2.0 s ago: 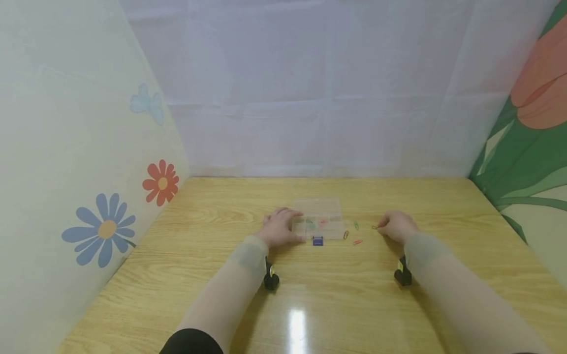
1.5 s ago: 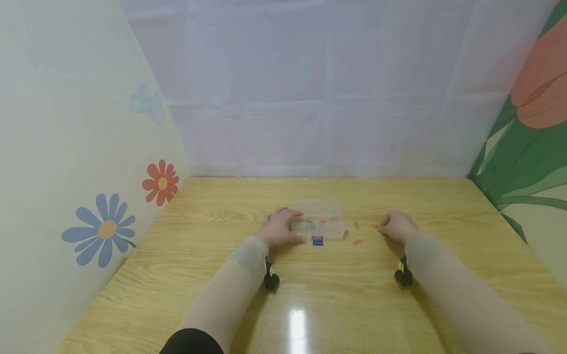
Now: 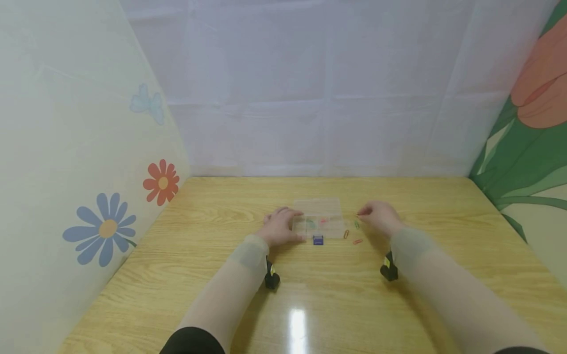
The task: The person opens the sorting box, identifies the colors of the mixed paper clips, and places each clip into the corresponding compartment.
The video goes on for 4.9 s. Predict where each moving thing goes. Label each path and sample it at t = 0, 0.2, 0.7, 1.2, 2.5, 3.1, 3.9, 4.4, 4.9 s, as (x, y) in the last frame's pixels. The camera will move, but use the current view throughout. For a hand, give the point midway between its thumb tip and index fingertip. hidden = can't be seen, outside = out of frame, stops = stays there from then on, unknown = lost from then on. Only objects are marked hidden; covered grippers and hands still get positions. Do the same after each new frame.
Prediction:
black paper clip: (358, 215) (353, 215) (340, 216) (335, 219) stops
right hand: (350, 216) (345, 216) (332, 217) (328, 218) (342, 216) (351, 219) (361, 229) stops

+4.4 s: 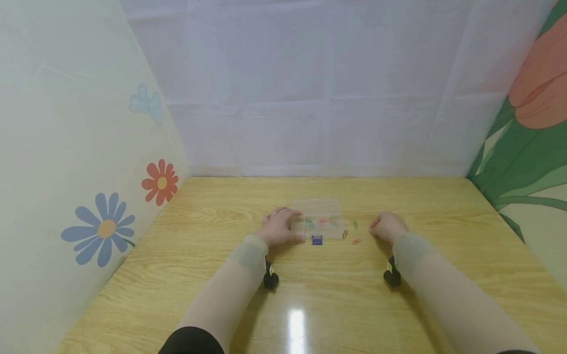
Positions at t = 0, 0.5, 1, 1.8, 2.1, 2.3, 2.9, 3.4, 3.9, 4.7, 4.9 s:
yellow paper clip: (369, 233) (369, 232) (362, 221) (349, 219) (341, 218) (332, 217) (311, 217) (299, 217) (297, 219) (298, 224) (298, 224)
right hand: (362, 232) (361, 231) (355, 223) (341, 219) (333, 219) (325, 218) (304, 218) (293, 218) (289, 218) (302, 216) (311, 214)

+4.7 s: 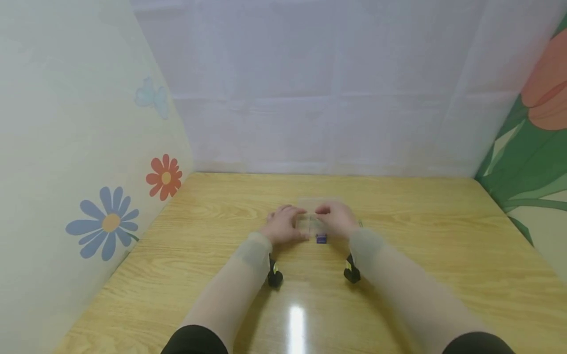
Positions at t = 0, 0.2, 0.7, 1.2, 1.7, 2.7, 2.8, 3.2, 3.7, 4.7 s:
green paper clip: (361, 223) (361, 223) (361, 223) (361, 223) (360, 225) (361, 222) (360, 220) (357, 217) (351, 215) (335, 215)
right hand: (307, 214) (316, 213) (335, 213) (350, 216) (352, 222) (352, 222) (351, 221) (348, 217) (343, 215) (326, 215)

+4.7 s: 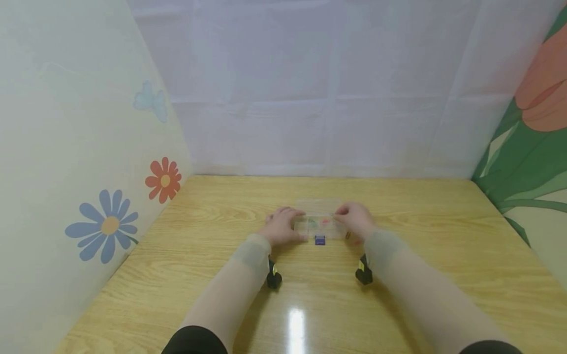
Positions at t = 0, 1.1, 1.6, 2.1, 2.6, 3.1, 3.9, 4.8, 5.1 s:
green paper clip: (334, 216) (317, 218) (315, 219) stops
right hand: (325, 217) (309, 218) (306, 219) (307, 218) (319, 219) (337, 218) (351, 235) (349, 243) (350, 244)

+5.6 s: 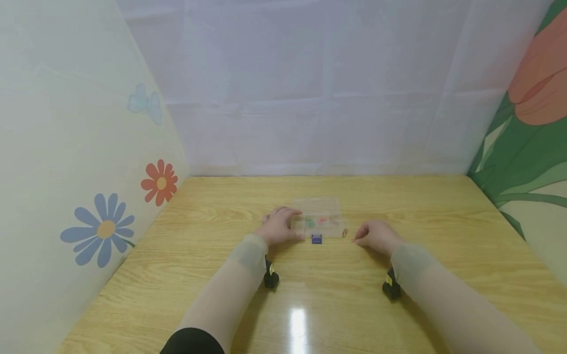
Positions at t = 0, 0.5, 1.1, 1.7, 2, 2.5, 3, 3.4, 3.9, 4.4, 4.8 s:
red paper clip: (354, 240) (355, 240) (355, 239) (354, 231) (350, 225) (342, 221) (332, 219) (327, 218) (324, 219) stops
right hand: (346, 242) (348, 242) (347, 240) (345, 232) (343, 226) (334, 222) (325, 221) (321, 220) (318, 219) (316, 216) (313, 217)

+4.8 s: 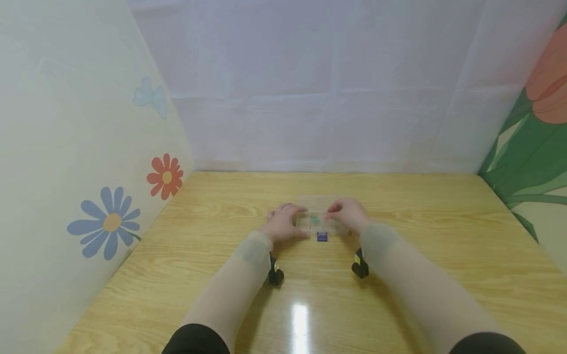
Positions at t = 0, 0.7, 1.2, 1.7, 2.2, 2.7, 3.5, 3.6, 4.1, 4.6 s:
black paper clip: (350, 233) (350, 233) (350, 233) (350, 233) (350, 233) (350, 233) (351, 232) (351, 232) (360, 232) (364, 232)
right hand: (319, 215) (315, 217) (314, 216) (326, 213) (341, 212) (349, 221) (342, 230) (343, 230) (352, 231) (358, 233)

